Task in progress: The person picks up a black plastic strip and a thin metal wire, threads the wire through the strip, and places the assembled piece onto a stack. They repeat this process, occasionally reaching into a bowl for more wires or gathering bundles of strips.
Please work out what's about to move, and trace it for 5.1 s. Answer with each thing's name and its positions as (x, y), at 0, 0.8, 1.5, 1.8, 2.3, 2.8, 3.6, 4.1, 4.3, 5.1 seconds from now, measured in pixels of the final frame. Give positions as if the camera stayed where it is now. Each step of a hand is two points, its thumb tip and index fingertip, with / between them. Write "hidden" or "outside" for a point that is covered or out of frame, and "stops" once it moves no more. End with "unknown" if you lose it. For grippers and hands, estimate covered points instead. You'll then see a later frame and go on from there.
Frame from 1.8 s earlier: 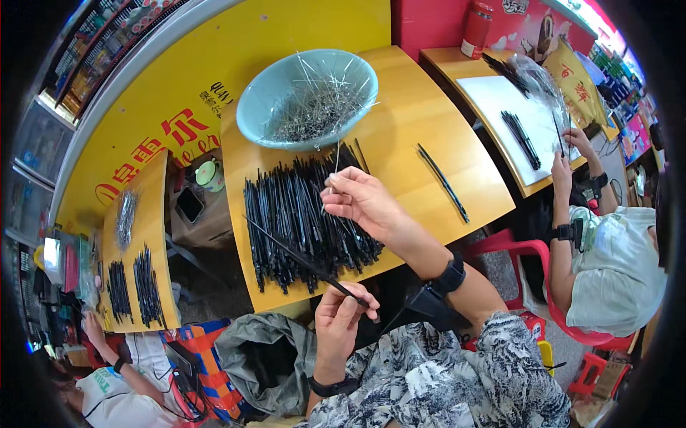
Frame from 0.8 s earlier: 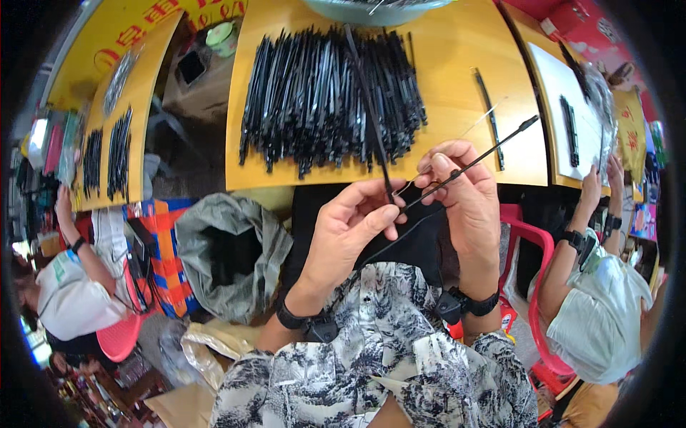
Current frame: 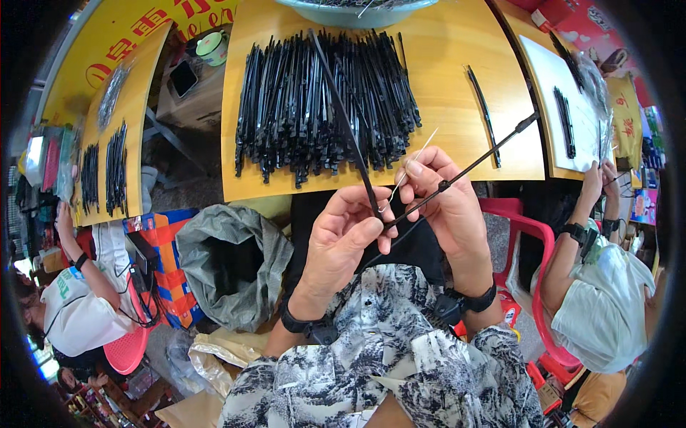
black hinged strip: (381, 209) (405, 184) (406, 177) (417, 154) (468, 104) (480, 109) stops
thin metal wire: (408, 167) (443, 160) (433, 152) (436, 143) hidden hidden hidden hidden hidden hidden
light blue bowl of wires: (356, 6) (356, 6) (356, 6) (356, 6) (356, 6) (356, 6) (356, 6) (356, 6) outside outside
left hand: (375, 220)/(379, 192) (395, 204)/(396, 201) (395, 196)/(396, 189) (403, 178)/(407, 175) (429, 176)/(440, 168) (171, 375)/(219, 399) (73, 311)/(110, 359) (247, 20)/(279, 17) outside/(296, 4) (264, 27)/(274, 28)
right hand: (418, 163)/(412, 165) (454, 156)/(442, 153) (430, 165)/(423, 155) (425, 159)/(422, 155) (466, 115)/(473, 105) (520, 287)/(515, 260) (533, 243)/(514, 233) (416, 52)/(405, 57) (403, 23)/(395, 27) (357, 20)/(359, 36)

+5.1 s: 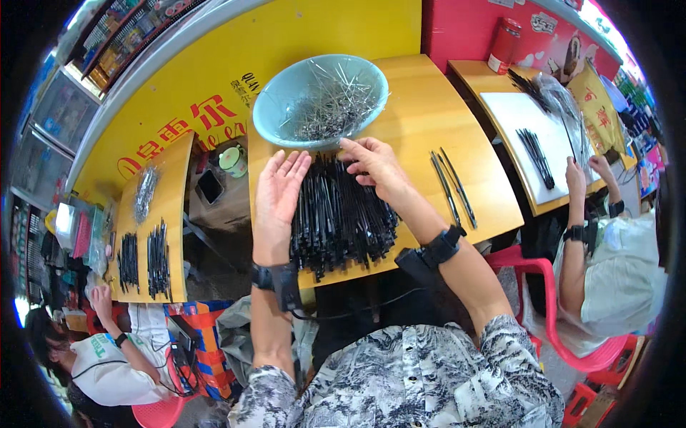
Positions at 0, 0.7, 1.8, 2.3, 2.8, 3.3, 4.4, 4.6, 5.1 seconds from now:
thin metal wire: hidden hidden hidden (359, 78) (374, 70) (367, 73) (387, 55) (392, 51) (404, 54)
left hand: (277, 153)/(284, 151) (343, 239)/(353, 224) (348, 144)/(355, 149) (352, 142)/(363, 150) (367, 166)/(377, 165) (354, 161)/(358, 156) (357, 120)/(350, 105) (357, 118)/(351, 106) (355, 121)/(351, 112)
right hand: (344, 141)/(349, 150) (356, 166)/(360, 173) (389, 79)/(389, 79) (359, 75)/(371, 77) (391, 51)/(384, 57) (370, 64)/(371, 73) (400, 40)/(401, 42) (398, 36)/(399, 36) (405, 34)/(414, 36)

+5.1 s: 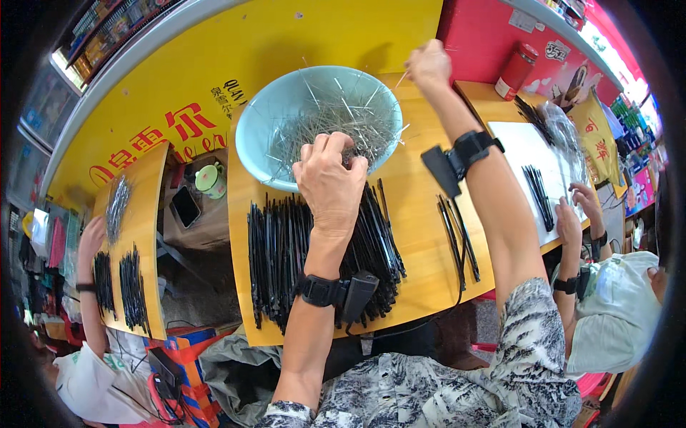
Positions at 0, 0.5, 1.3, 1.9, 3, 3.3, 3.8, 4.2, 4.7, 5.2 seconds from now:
thin metal wire: (407, 73) (438, 47) (374, 314) (392, 342) (382, 238) (392, 238) (420, 245) (423, 287) (404, 308) (385, 317)
black hinged strip: hidden hidden hidden hidden hidden hidden hidden hidden (313, 276) (324, 308)
left hand: (351, 159)/(348, 147) (348, 162)/(341, 142) (393, 310)/(400, 294) (394, 342)/(397, 347) (263, 275)/(249, 258) (260, 279)/(248, 263) (249, 296)/(243, 286) (343, 297)/(326, 294) (323, 289)/(310, 299) (331, 339)/(332, 339)
right hand: (412, 50)/(421, 53) (467, 14)/(467, 18) (460, 288)/(453, 283) (412, 360)/(404, 361) (388, 253)/(390, 252) (398, 250)/(401, 251) (431, 265)/(428, 266) (428, 294)/(425, 297) (408, 314)/(408, 317) (387, 327)/(385, 326)

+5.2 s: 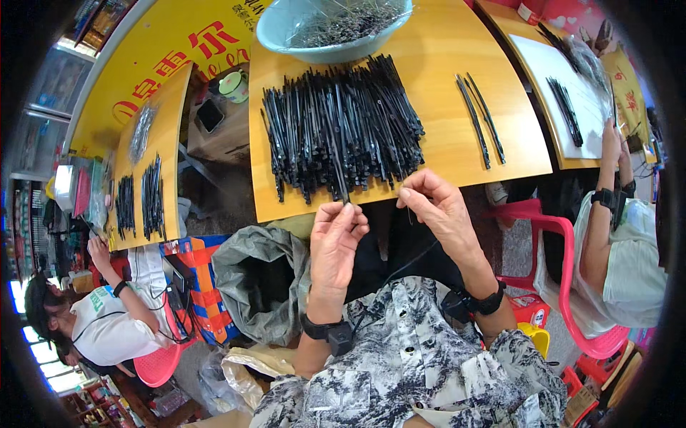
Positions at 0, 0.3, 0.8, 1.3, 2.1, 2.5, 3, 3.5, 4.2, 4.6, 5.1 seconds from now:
thin metal wire: (403, 182) (382, 142) (446, 148) (462, 225) (457, 174) (451, 170) (442, 179) (452, 180) (457, 169) (456, 158) (449, 152)
black hinged strip: (339, 171) (382, 148) (447, 144) (391, 168) (421, 195) (421, 194) (416, 197) (413, 201) (426, 182) (434, 176) (439, 163)
left hand: (345, 209)/(345, 209) (381, 207)/(373, 204) (430, 201)/(432, 189) (392, 186)/(394, 171) (415, 211)/(417, 190) (413, 211)/(416, 189) (409, 209)/(412, 196) (409, 212)/(408, 209) (424, 204)/(420, 199) (425, 199)/(429, 192) (437, 189)/(440, 184)
right hand: (405, 192)/(403, 194) (396, 182)/(393, 181) (447, 166)/(446, 169) (468, 228)/(467, 220) (458, 177)/(452, 171) (450, 174)/(445, 173) (448, 175)/(445, 171) (475, 164)/(465, 164) (462, 166)/(452, 161) (456, 172)/(449, 167) (448, 174)/(444, 164)

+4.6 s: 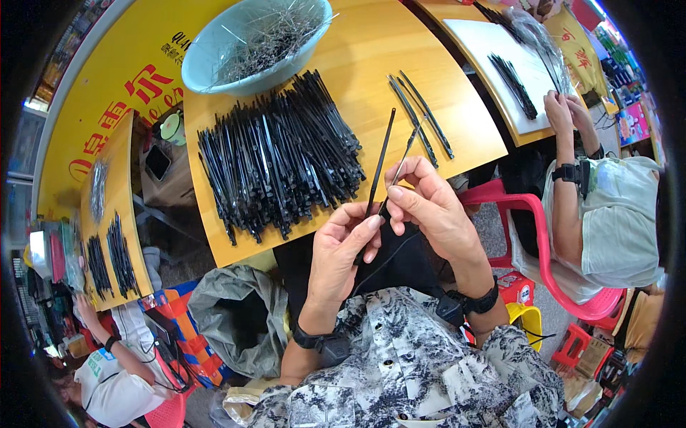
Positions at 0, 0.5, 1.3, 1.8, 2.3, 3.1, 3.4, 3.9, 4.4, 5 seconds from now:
black hinged strip: (378, 193) (384, 176) (412, 109) hidden hidden hidden hidden hidden hidden hidden
black hinged strip: hidden hidden hidden hidden (316, 182) (290, 184) (289, 186) (347, 195) (339, 193) (352, 207)
left hand: (374, 217)/(377, 209) (386, 203)/(389, 196) (382, 217)/(400, 214) (332, 237)/(348, 233) (314, 224)/(331, 202) (316, 213)/(321, 208) (319, 213)/(319, 201) (356, 226)/(357, 212) (345, 223)/(346, 213) (355, 239)/(357, 225)
right hand: (400, 184)/(393, 180) (394, 186)/(389, 176) (418, 123)/(429, 101) (296, 212)/(307, 182) (335, 218)/(338, 197) (338, 214)/(345, 202) (468, 66)/(484, 30) (302, 31)/(315, 19) (341, 35)/(355, 33) (341, 36)/(348, 26)

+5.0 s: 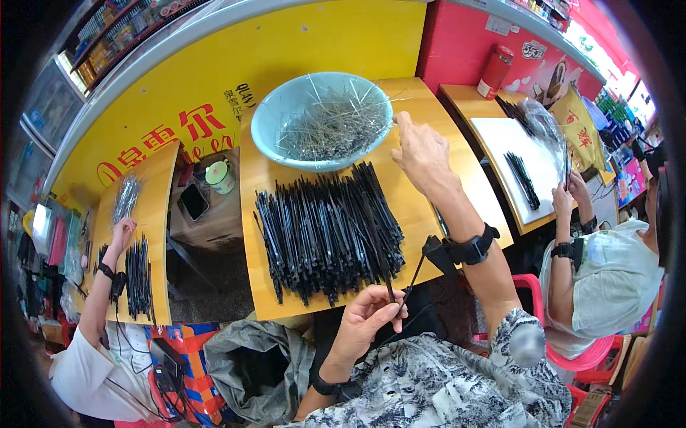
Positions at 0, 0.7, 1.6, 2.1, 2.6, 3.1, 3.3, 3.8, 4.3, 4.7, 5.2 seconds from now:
black hinged strip: (393, 284) (395, 289) (400, 302) (400, 298) (394, 296) (387, 296) (366, 282) (390, 268) (371, 285) (392, 299) (393, 301)
thin metal wire: hidden (375, 118) (409, 85) (405, 76) (428, 71) (493, 116) (508, 176) (396, 276) (433, 280) (409, 293) (404, 284)
left hand: (393, 308)/(396, 298) (394, 313)/(396, 301) (398, 320)/(401, 311) (397, 320)/(400, 310) (393, 317)/(396, 309) (389, 320)/(392, 310) (381, 310)/(383, 300) (395, 291)/(395, 280) (378, 305)/(379, 289) (391, 310)/(389, 289) (391, 316)/(389, 292)
right hand: (398, 139)/(404, 131) (376, 127)/(387, 118) (432, 94)/(428, 82) (418, 73)/(421, 75) (433, 67)/(435, 70) (503, 118)/(494, 117) (520, 179)/(510, 173) (441, 290)/(437, 290) (439, 281)/(438, 280) (415, 288)/(415, 284) (409, 284)/(407, 282)

